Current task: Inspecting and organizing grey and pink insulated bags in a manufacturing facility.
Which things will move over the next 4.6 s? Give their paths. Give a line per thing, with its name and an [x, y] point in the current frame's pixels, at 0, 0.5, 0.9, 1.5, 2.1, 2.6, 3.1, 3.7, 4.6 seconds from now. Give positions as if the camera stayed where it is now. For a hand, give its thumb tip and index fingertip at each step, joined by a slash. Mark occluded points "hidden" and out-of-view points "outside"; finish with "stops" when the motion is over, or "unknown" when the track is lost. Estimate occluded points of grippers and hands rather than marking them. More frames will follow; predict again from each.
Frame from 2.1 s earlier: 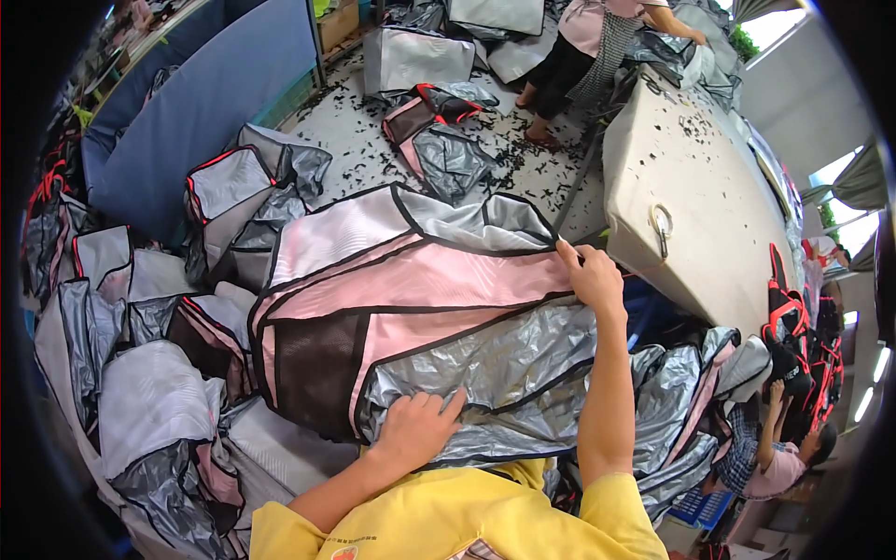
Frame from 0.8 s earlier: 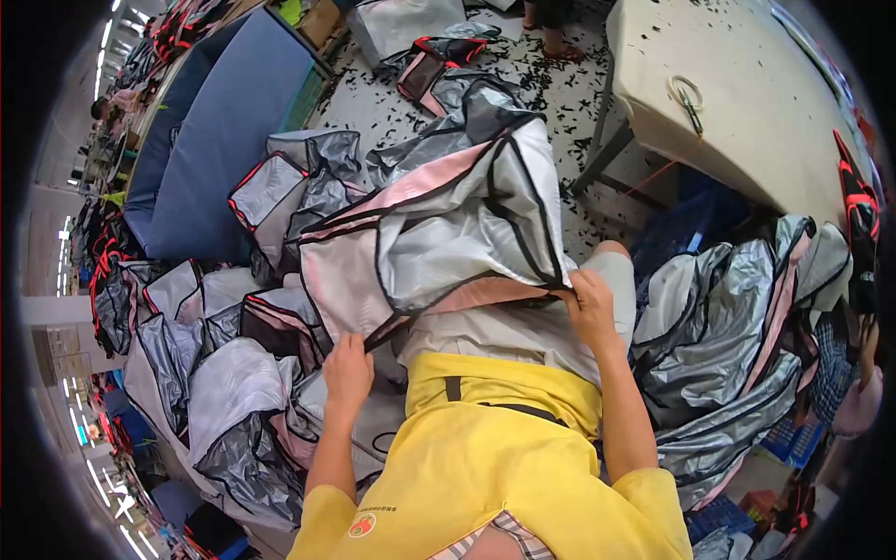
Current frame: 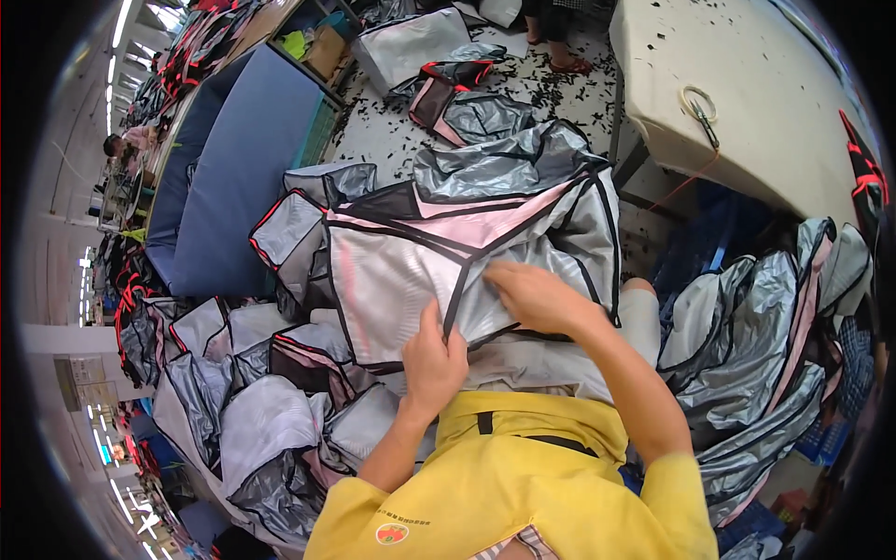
grey and pink insulated bag: [469, 245] [444, 253] [483, 255] [516, 258] [512, 288] [511, 273] [520, 289] [505, 269] [402, 238]
left hand: [454, 331]/[435, 303] [433, 337]/[430, 300] [416, 278]/[419, 259] [518, 356]/[497, 327] [402, 338]/[416, 316] [405, 356]/[413, 342] [468, 362]/[479, 345] [393, 321]/[425, 308] [94, 166]/[127, 142]
right hand: [499, 292]/[493, 282] [471, 262]/[477, 252] [641, 348]/[639, 336] [559, 400]/[566, 384] [542, 412]/[550, 392] [538, 397]/[540, 413] [517, 464]/[535, 461] [551, 353]/[535, 364] [536, 292]/[544, 314]

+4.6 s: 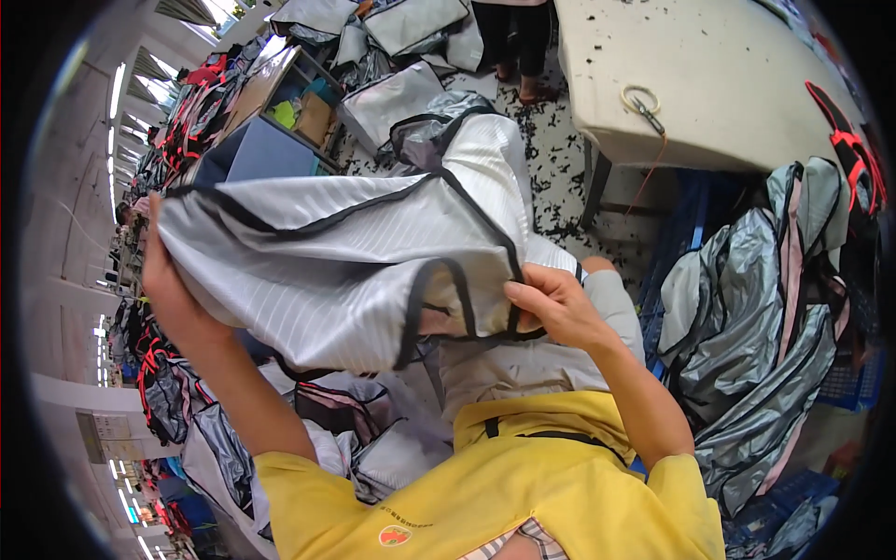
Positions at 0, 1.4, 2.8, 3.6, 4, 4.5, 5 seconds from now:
grey and pink insulated bag: [385, 252] [475, 306] [513, 316] [518, 256] [502, 258] [485, 284] [480, 277]
left hand: [151, 209]/[179, 194] [423, 351]/[429, 352] [510, 350]/[491, 355] [457, 310]/[438, 317] [509, 372]/[494, 353] [444, 321]/[435, 308] [467, 310]/[469, 305]
right hand: [509, 290]/[522, 310] [498, 374]/[482, 351] [577, 192]/[599, 184] [597, 168]/[597, 143] [596, 234]/[594, 215] [594, 271]/[593, 258] [599, 278]/[598, 257]

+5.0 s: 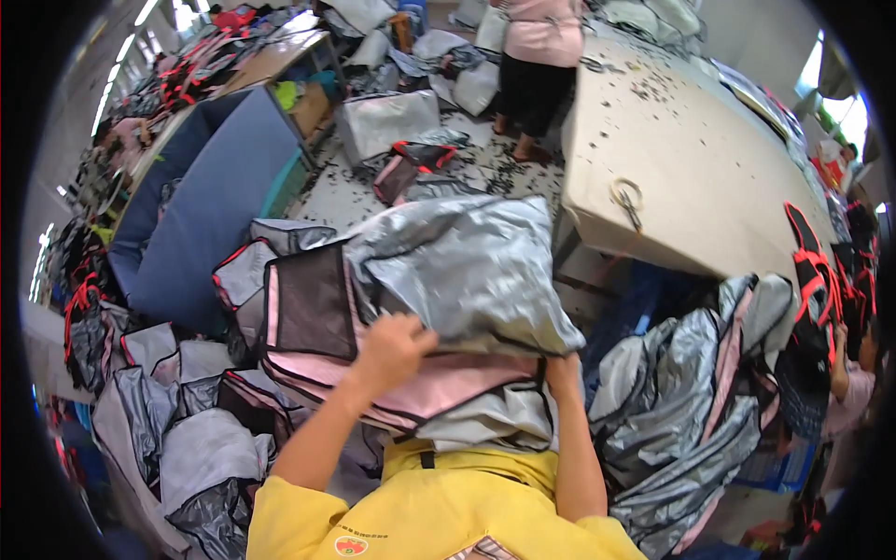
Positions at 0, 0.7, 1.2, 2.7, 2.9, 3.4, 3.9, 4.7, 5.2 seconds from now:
grey and pink insulated bag: [427, 315] [417, 339] [389, 332] [780, 174] stops
grey and pink insulated bag: [693, 455] [693, 455] [693, 455] [693, 455] [693, 455] [708, 470] [792, 494] [434, 390] [413, 367]
left hand: [424, 347]/[426, 343] [468, 428]/[462, 416] [394, 409]/[393, 399] [312, 331]/[309, 319] [362, 336]/[356, 316] [412, 329]/[413, 313] [361, 286]/[368, 275] [287, 335]/[290, 323] [445, 374]/[433, 363]
right hand: [546, 343]/[550, 324] [560, 367]/[554, 352] [524, 349]/[515, 337] [809, 345]/[819, 349] [772, 439]/[781, 443] [695, 438]/[717, 454] unknown

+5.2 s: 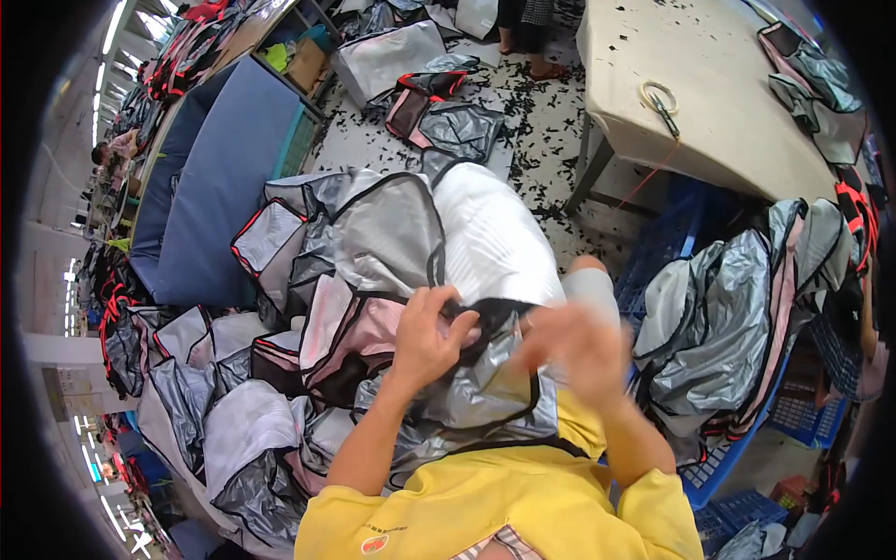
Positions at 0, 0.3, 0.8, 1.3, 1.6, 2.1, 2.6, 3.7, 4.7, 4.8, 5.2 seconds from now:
grey and pink insulated bag: [434, 308] [444, 282] [422, 285] [402, 232] [391, 269] [389, 283] [411, 275] [414, 267] [408, 270] [405, 271] [424, 256]
left hand: [470, 312]/[455, 301] [456, 305]/[441, 303] [386, 230]/[382, 241] [279, 224]/[288, 229] [283, 252]/[276, 264] [262, 249]/[254, 233] [418, 270]/[402, 216] [328, 238]/[331, 246] [319, 290]/[320, 319] [340, 295]/[336, 313] [502, 279]/[490, 297]
right hand: [543, 341]/[522, 331] [544, 259]/[536, 278] [480, 287]/[480, 291] [514, 230]/[486, 236] [474, 264]/[460, 272] [460, 287]/[453, 295] [475, 327]/[471, 339] [506, 325]/[507, 345] [513, 312]/[516, 335] [515, 310]/[518, 332] [548, 299]/[548, 288]

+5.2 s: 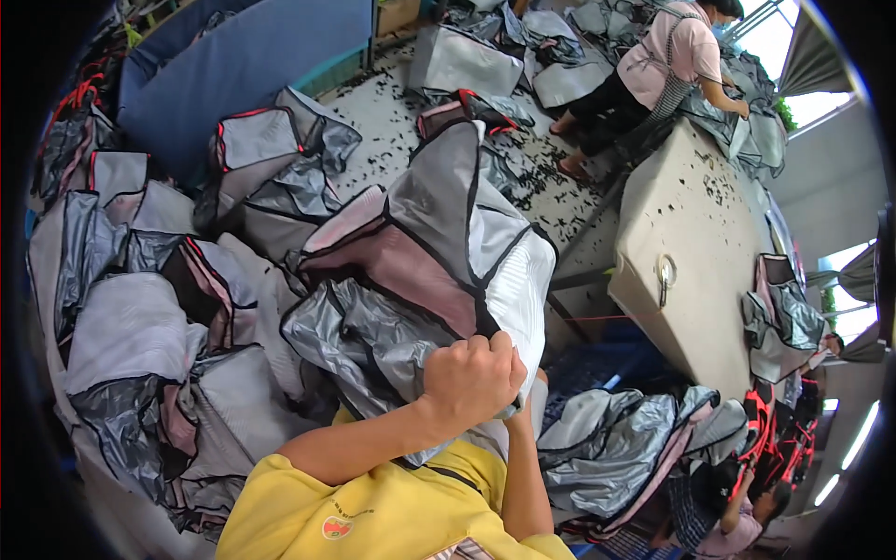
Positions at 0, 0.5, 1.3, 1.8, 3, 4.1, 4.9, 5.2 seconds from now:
grey and pink insulated bag: [427, 280] [420, 287] [423, 295] [435, 337] [424, 327] [472, 331] [481, 334] [477, 339]
thread snips on a red string: [662, 287] [662, 287] [662, 287] [662, 287] [662, 287] [655, 385] [571, 413] [565, 407]
left hand: [513, 352]/[494, 361] [506, 359]/[486, 366] [403, 71]/[387, 109] [459, 193]/[461, 149] [433, 231]/[426, 206] [506, 394]/[520, 383] [534, 379]/[527, 381] [537, 391]/[537, 379]
right hand: [488, 368]/[491, 357] [471, 385]/[477, 367] [524, 326]/[527, 308] [581, 331]/[566, 348] outside [649, 383]/[652, 373] [536, 414]/[550, 406] [525, 405]/[539, 400]

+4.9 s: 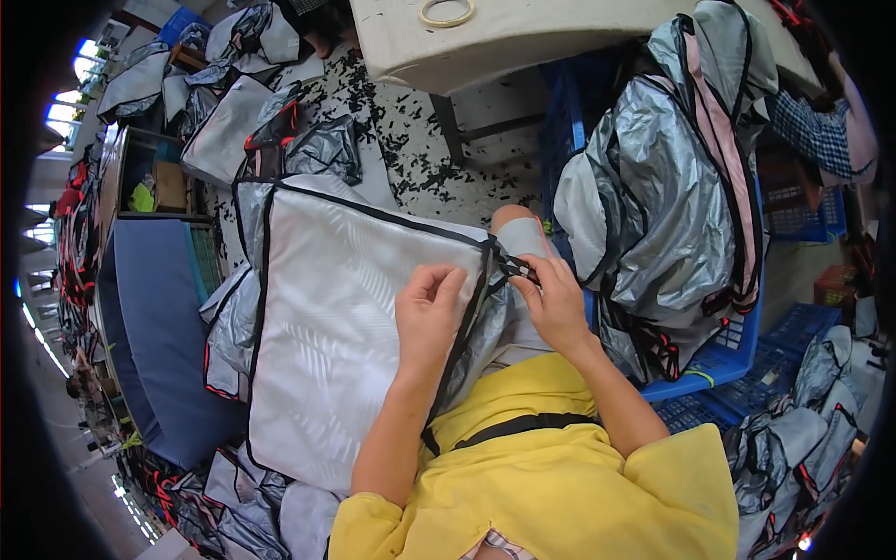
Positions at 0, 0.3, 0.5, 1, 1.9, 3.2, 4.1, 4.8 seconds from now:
grey and pink insulated bag: [357, 322] [357, 330] [361, 332] [357, 332] [339, 345] [342, 349] [303, 402] [313, 385]
thread snips on a red string: [515, 266] [508, 265] [506, 265] [496, 260] [482, 212] [367, 170] stops
left hand: [457, 272]/[458, 280] [480, 272]/[461, 268] [477, 275]/[469, 275] [480, 274]/[474, 271] [521, 294]/[522, 285] [329, 461]/[342, 453] [291, 465]/[304, 463] [384, 466]/[376, 463]
right hand: [520, 279]/[524, 255] [506, 281]/[513, 259] [495, 277]/[507, 256] [491, 270]/[501, 253] [501, 191]/[507, 173] [430, 158]/[431, 147] [414, 347]/[384, 324] [374, 439]/[370, 447]

